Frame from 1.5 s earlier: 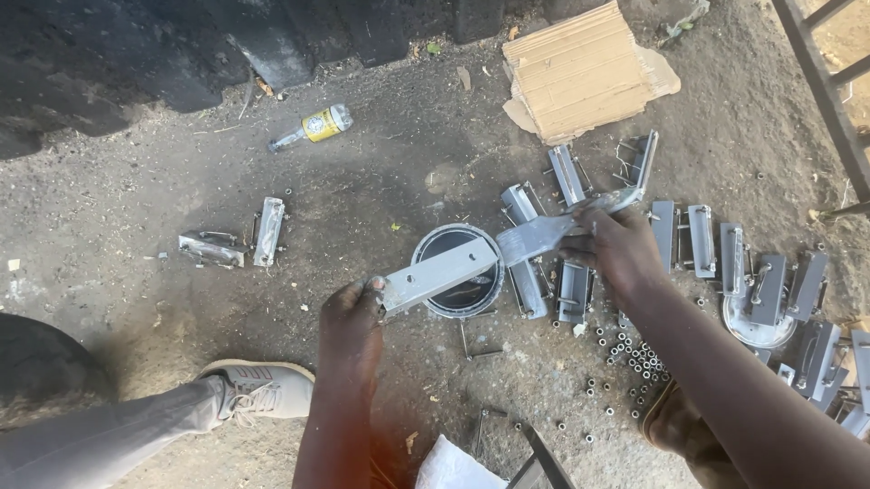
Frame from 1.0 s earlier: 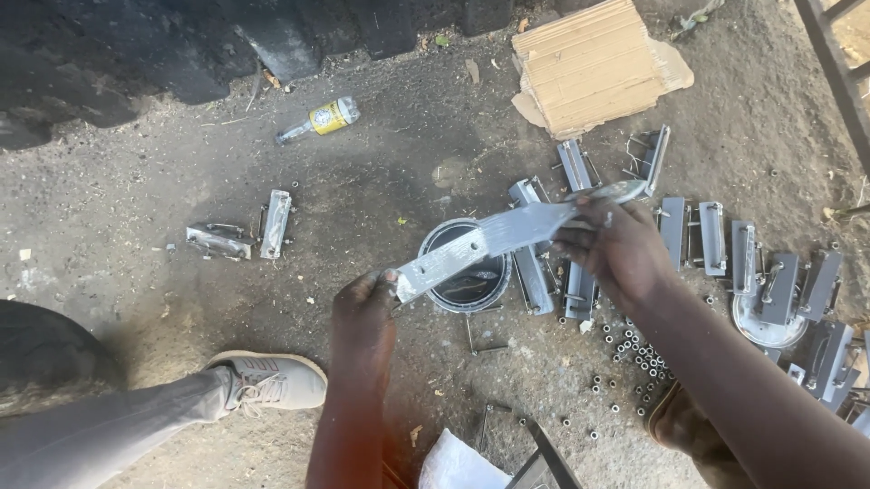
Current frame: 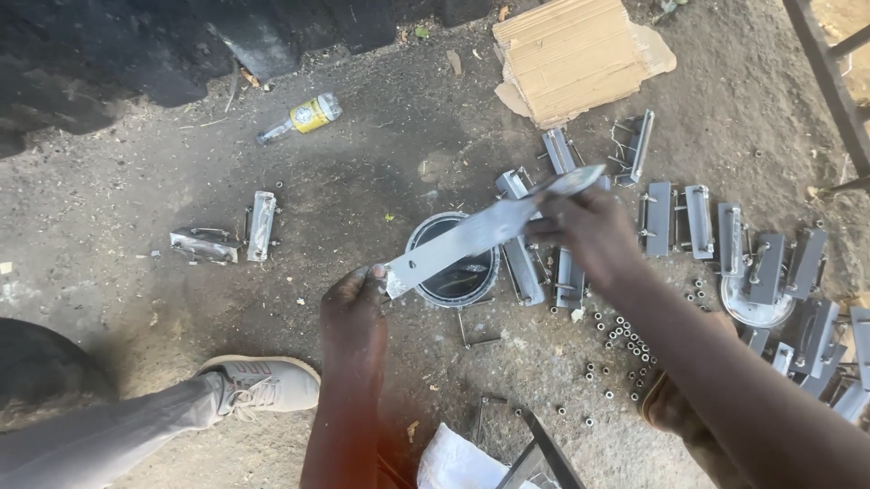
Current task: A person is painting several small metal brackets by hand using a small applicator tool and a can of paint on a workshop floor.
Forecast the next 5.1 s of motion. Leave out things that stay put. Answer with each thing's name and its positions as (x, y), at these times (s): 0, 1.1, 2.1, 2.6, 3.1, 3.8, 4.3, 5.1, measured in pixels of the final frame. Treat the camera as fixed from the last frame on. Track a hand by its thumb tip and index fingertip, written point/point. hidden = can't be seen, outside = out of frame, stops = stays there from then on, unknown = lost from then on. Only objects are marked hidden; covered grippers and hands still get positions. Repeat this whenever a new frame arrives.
grey metal angle bracket with two holes: (438, 254) (457, 269) (424, 254) (455, 243) (405, 247) (458, 271) (445, 217) (475, 270)
paint-covered flat paintbrush: (527, 206) (567, 183) (514, 187) (561, 174) (533, 287) (513, 369) (522, 356) (592, 281)
square metal U-bolt: (477, 341) (477, 341) (477, 341) (477, 341) (477, 341) hidden hidden (547, 300)
left hand: (383, 270)/(393, 268) (401, 289)/(417, 272) (387, 283)/(393, 272) (412, 276)/(417, 262) (380, 295)/(384, 277) (415, 303)/(430, 318) (405, 269)/(410, 256) (409, 268)/(419, 268)
right hand: (540, 205)/(534, 195) (575, 167)/(586, 164) (540, 195)/(527, 178) (580, 169)/(566, 163) (503, 291)/(511, 281) (455, 332)/(470, 326) (537, 360)/(539, 364) (588, 306)/(562, 295)

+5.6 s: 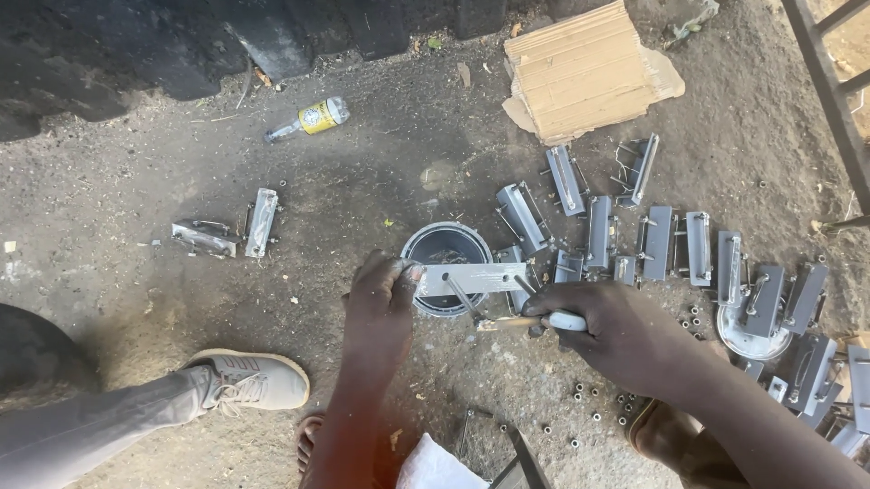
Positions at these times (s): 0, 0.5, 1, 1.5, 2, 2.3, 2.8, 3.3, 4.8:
grey metal angle bracket with two holes: (470, 278) (474, 277) (474, 277) (482, 288) (525, 370) (534, 404) (526, 306) (513, 294) (503, 324)
paint-covered flat paintbrush: (555, 318) (560, 313) (564, 307) (556, 283) (550, 297) (534, 334) (551, 299) (553, 296) (613, 274)
square metal U-bolt: (508, 323) (509, 320) (515, 316) (504, 299) (532, 379) (539, 411) (553, 335) (503, 336) (487, 351)
left hand: (405, 276)/(415, 277) (410, 269)/(421, 276) (411, 271)/(421, 274) (432, 272)/(434, 290) (481, 340)/(483, 348) (493, 355)/(489, 364) (446, 289)/(440, 278) (501, 316)/(521, 338) (494, 315)/(506, 368)
right hand: (558, 336)/(525, 312) (558, 316)/(527, 308) (553, 324)/(527, 305) (533, 296)/(536, 270) (539, 318)/(516, 300) (525, 354)/(502, 336) (540, 317)/(543, 311) (523, 307)/(531, 299) (619, 217)/(582, 266)

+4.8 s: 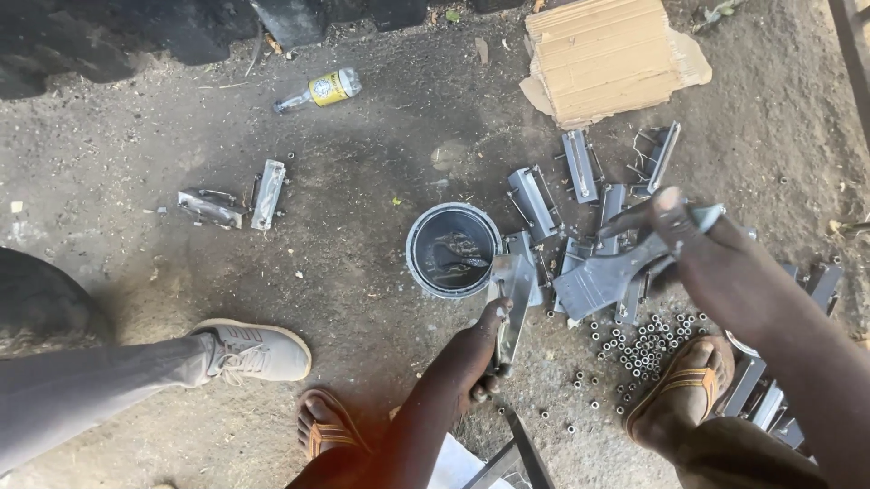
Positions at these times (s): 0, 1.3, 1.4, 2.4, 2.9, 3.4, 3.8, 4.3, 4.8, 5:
grey metal angle bracket with two holes: (513, 307) (487, 300) (486, 298) (463, 248) (452, 239) (433, 230) (432, 228) (426, 228) (415, 223) (408, 224)
paint-covered flat paintbrush: (633, 261) (531, 282) (543, 266) (624, 231) (596, 254) (617, 253) (614, 247) (609, 222) (605, 238) (622, 271)
square metal U-bolt: (495, 333) hidden hidden (430, 287) (415, 287) (393, 284) (390, 280) (386, 280) (378, 275) (372, 277)
left hand: (504, 298)/(513, 351) (480, 295)/(451, 342) (479, 294)/(454, 353) (472, 312)/(405, 271) (455, 311)/(385, 239) (436, 301)/(354, 239) (441, 304)/(351, 239) (433, 301)/(346, 238) (425, 297)/(335, 234) (423, 301)/(341, 226)
right hand: (646, 202)/(601, 252) (545, 287)/(537, 268) (556, 274)/(548, 256) (651, 209)/(632, 222) (616, 224)/(605, 246) (622, 226)/(607, 241) (628, 223)/(613, 242) (602, 238)/(593, 230) (622, 256)/(601, 241) (626, 262)/(608, 259)

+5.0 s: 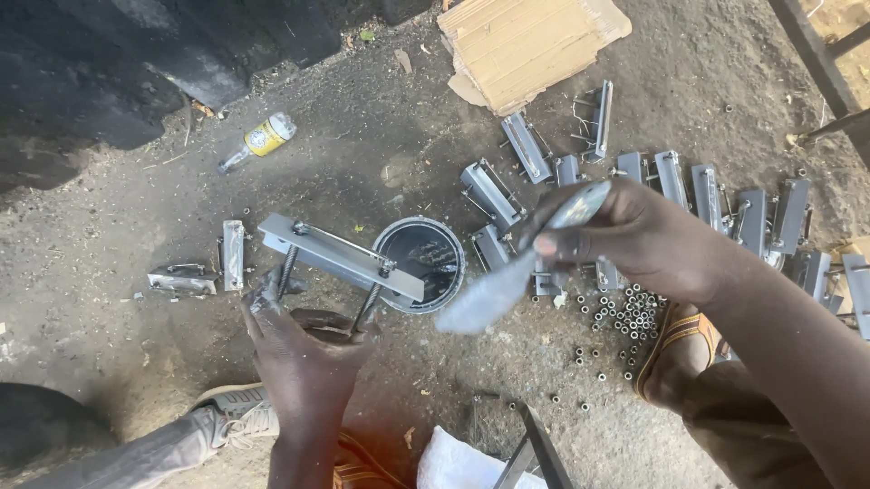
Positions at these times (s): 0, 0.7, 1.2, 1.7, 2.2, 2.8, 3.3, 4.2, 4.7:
grey metal angle bracket with two holes: (343, 258) (380, 364) (407, 391) (382, 352) (403, 334) (397, 290) (404, 280) (431, 281) (432, 284)
paint-covered flat paintbrush: (525, 264) (518, 247) (439, 235) stops
square metal U-bolt: (319, 319) hidden hidden hidden (391, 389) (410, 344) (393, 332) (406, 328) (407, 332)
square metal U-bolt: (492, 397) (492, 397) (492, 397) (492, 397) (506, 373) (525, 338) (500, 265) (475, 270) (470, 278)
left hand: (377, 328)/(276, 278) (391, 355)/(353, 383) (397, 376)/(366, 426) (374, 364)/(368, 417) (378, 332)/(410, 403) (361, 309)/(437, 341) (380, 296)/(428, 328) (356, 298)/(438, 331) (373, 300)/(435, 339)
right hand: (543, 247)/(528, 247) (529, 225)/(522, 244) (459, 262)/(456, 261) (480, 252)/(498, 262) (431, 410)/(433, 410) (530, 335)/(533, 338) (522, 282)/(504, 282) (498, 289)/(488, 301) (501, 296)/(485, 307)

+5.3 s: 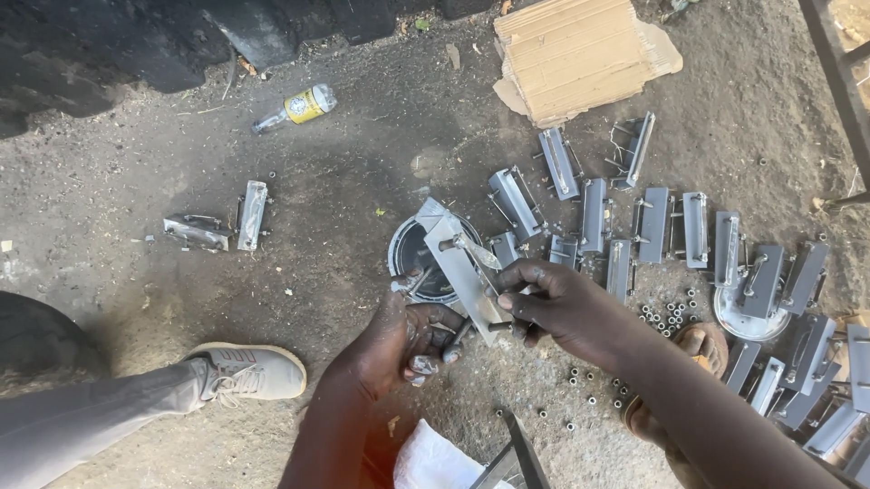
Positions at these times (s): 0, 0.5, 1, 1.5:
grey metal angle bracket with two holes: (466, 278) (463, 284) (473, 293) (583, 291)
square metal U-bolt: (430, 321) (436, 323) (442, 335) (441, 310)
square metal U-bolt: (487, 280) (472, 291) (480, 293) (595, 287)
left hand: (403, 278)/(454, 334) (407, 276)/(458, 333) (421, 275)/(475, 345) (446, 290)/(438, 329)
right hand: (516, 306)/(502, 305) (515, 302)/(507, 292) (493, 321)/(502, 279) (580, 305)/(593, 314)

